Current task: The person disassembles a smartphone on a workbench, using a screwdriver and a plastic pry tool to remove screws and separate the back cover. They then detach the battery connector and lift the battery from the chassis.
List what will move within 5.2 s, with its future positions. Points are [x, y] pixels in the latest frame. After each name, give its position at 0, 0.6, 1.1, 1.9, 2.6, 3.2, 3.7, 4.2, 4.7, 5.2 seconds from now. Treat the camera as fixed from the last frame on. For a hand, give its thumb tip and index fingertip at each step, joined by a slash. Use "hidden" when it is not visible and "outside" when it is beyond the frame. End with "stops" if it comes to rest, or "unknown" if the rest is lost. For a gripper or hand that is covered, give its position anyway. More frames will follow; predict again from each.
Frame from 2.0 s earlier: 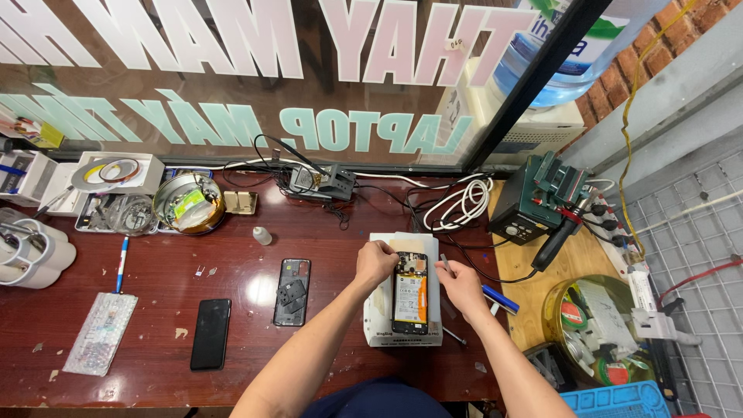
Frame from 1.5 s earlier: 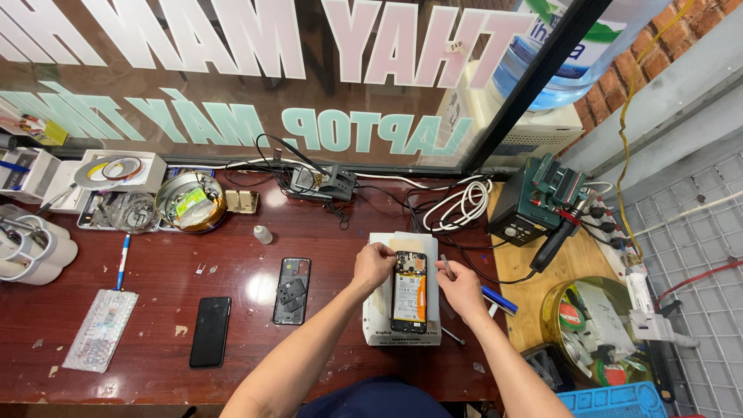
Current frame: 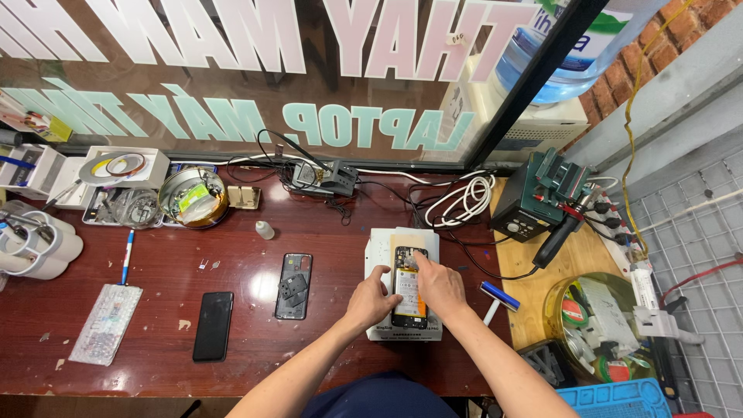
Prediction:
opened smartphone chassis with battery: [409, 288] [409, 287] [410, 287] [410, 287] [413, 287] [419, 279] [419, 275] [420, 273] [415, 268] [412, 266]
thin flat pry tool: [412, 260] [419, 259] [442, 256] [435, 290] [432, 290] [441, 281] [445, 280] [444, 276] [436, 274] [449, 272]
left hand: [399, 300]/[387, 270] [399, 298]/[385, 270] [399, 299]/[385, 271] [392, 301]/[387, 296] [403, 312]/[396, 306] [401, 307]/[405, 306] [402, 303]/[406, 302] [403, 302]/[408, 298] [401, 294]/[405, 291] [401, 292]/[392, 275]
right hand: [422, 271]/[419, 253] [422, 269]/[419, 246] [439, 270]/[441, 267] [431, 297]/[429, 298] [429, 301]/[430, 299] [433, 288]/[427, 285] [435, 285]/[428, 280] [436, 281]/[429, 277] [433, 278]/[426, 275] [450, 267]/[446, 268]

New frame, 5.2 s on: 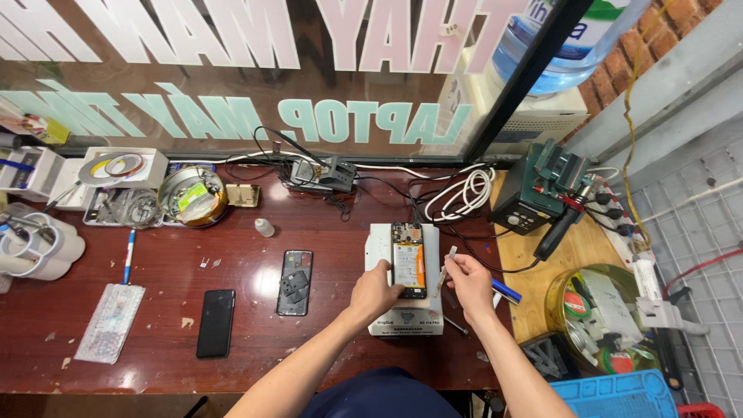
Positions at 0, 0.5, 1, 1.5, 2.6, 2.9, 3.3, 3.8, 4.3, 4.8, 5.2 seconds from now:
thin flat pry tool: [447, 266] [346, 265] [267, 284] stops
slim precision screwdriver: [455, 325] [455, 325] [455, 325] [451, 307] [447, 296] [471, 272] [440, 270] [430, 280] [429, 278] [411, 286] [408, 283]
left hand: [399, 286]/[390, 269] [345, 285]/[346, 284] [266, 293]/[265, 292] [345, 265]/[346, 260] [396, 286]/[400, 275] [396, 288]/[401, 278] [399, 296]/[398, 280] [397, 297]/[400, 275] [400, 292]/[402, 271] [401, 291]/[405, 283] [401, 291]/[405, 284]
right hand: [448, 261]/[444, 261] [368, 268]/[367, 268] [433, 243]/[424, 248] [459, 333]/[457, 320] [456, 318]/[454, 303] [473, 274]/[472, 260] [435, 269]/[430, 267] [423, 280]/[433, 262] [424, 277]/[430, 265] [412, 279]/[407, 272] [409, 274]/[405, 271]

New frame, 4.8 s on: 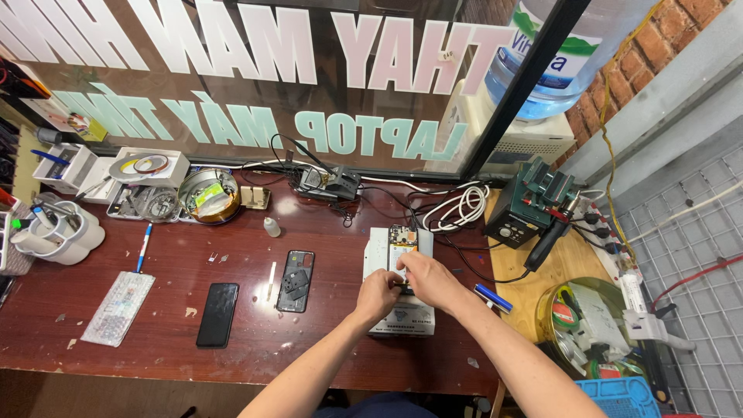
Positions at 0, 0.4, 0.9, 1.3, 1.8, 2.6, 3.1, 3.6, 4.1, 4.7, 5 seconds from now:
slim precision screwdriver: [405, 276] [403, 273] [401, 272] [405, 271] [406, 276] [458, 283] [444, 276] [427, 278] stops
left hand: [397, 289]/[401, 282] [397, 289]/[401, 282] [398, 289]/[403, 282] [396, 290]/[402, 284] [396, 291]/[401, 284] [410, 295]/[408, 294] [412, 287]/[411, 283] [373, 248]/[374, 242] [374, 241]/[377, 237] [407, 293]/[414, 280] [405, 293]/[414, 280]
right hand: [407, 272]/[403, 266] [405, 268]/[401, 266] [410, 268]/[399, 262] [408, 268]/[398, 262] [409, 271]/[401, 264] [453, 272]/[447, 266] [448, 266]/[443, 260] [432, 272]/[429, 267] stops

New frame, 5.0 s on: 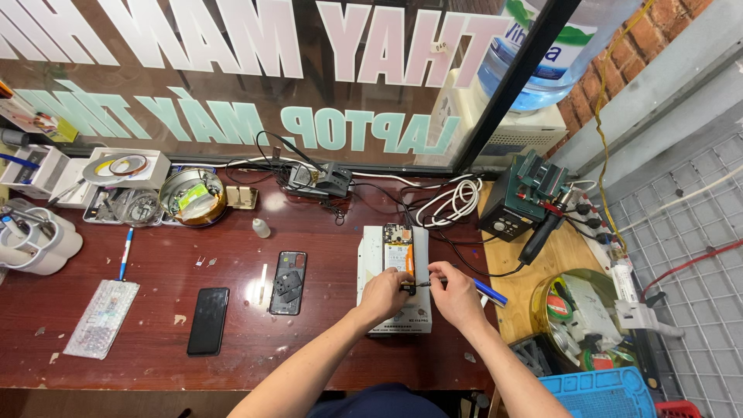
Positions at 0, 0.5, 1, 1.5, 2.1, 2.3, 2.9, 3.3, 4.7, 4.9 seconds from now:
slim precision screwdriver: [425, 283] [421, 285] [412, 279] [409, 280] [410, 278] [412, 274] [414, 275] [423, 280] [445, 282] [434, 286]
left hand: [402, 294]/[411, 280] [403, 296]/[414, 285] [408, 293]/[417, 284] [408, 297]/[413, 283] [408, 297]/[410, 267] [406, 296]/[410, 268] [406, 287]/[414, 284] [410, 288]/[414, 283] [369, 252]/[370, 249] [392, 282]/[393, 273]
right hand: [433, 277]/[432, 267] [433, 278]/[430, 268] [421, 278]/[415, 264] [415, 281]/[413, 270] [419, 273]/[409, 267] [422, 270]/[407, 263] [422, 274]/[407, 265] [429, 273]/[418, 262] [446, 282]/[438, 269] [434, 284]/[428, 272]

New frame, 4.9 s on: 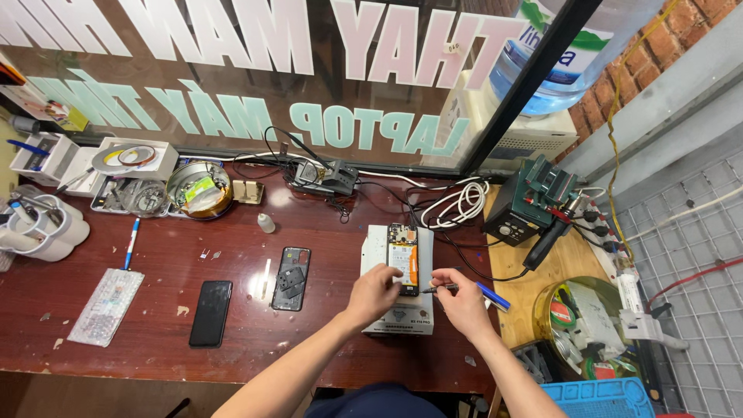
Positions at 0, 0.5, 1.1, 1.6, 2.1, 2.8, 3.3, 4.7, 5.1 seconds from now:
slim precision screwdriver: [439, 288] [432, 290] [410, 289] [411, 284] [413, 279] [417, 281] [442, 284] [458, 292] [430, 291]
left hand: [396, 283]/[398, 274] [411, 299]/[414, 289] [413, 298]/[418, 288] [413, 295]/[415, 286] [412, 296]/[413, 293] [411, 294]/[413, 293] [409, 294]/[409, 294] [371, 243]/[369, 246] [394, 281]/[387, 287]
right hand: [439, 286]/[433, 273] [438, 288]/[433, 274] [416, 292]/[406, 274] [418, 280]/[409, 275] [423, 278]/[407, 267] [429, 284]/[414, 269] [445, 279]/[435, 264] [457, 285]/[453, 273] [428, 288]/[427, 274]

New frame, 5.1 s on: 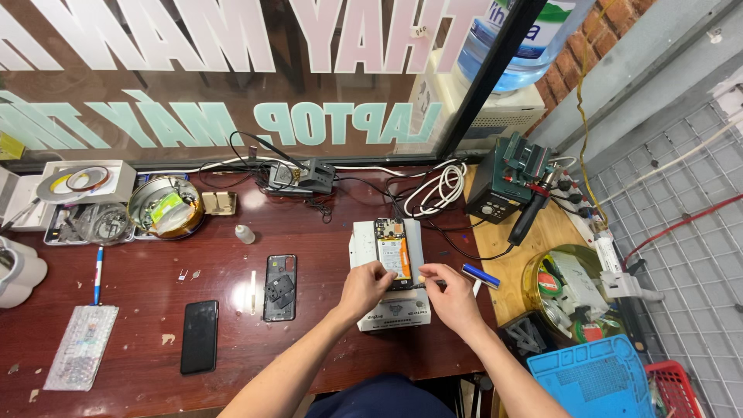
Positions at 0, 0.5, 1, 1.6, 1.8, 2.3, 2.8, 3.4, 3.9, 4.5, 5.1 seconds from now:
slim precision screwdriver: [428, 283] [420, 283] [401, 279] [396, 282] [400, 277] [399, 281] [413, 281] [440, 278] [446, 292] [440, 286] [410, 283]
left hand: [389, 277]/[383, 284] [398, 296]/[399, 284] [392, 291]/[400, 284] [398, 285]/[398, 281] [397, 285]/[398, 284] [393, 288]/[401, 280] [401, 293]/[401, 288] [393, 287]/[395, 285] [366, 251]/[365, 252] [357, 238]/[358, 237] [389, 293]/[395, 280]
right hand: [426, 280]/[423, 267] [424, 279]/[418, 267] [409, 281]/[398, 268] [404, 278]/[394, 272] [411, 277]/[395, 267] [408, 274]/[393, 271] [416, 272]/[407, 268] [439, 274]/[431, 269] [448, 286]/[443, 280] [444, 279]/[437, 275] [418, 272]/[410, 267]

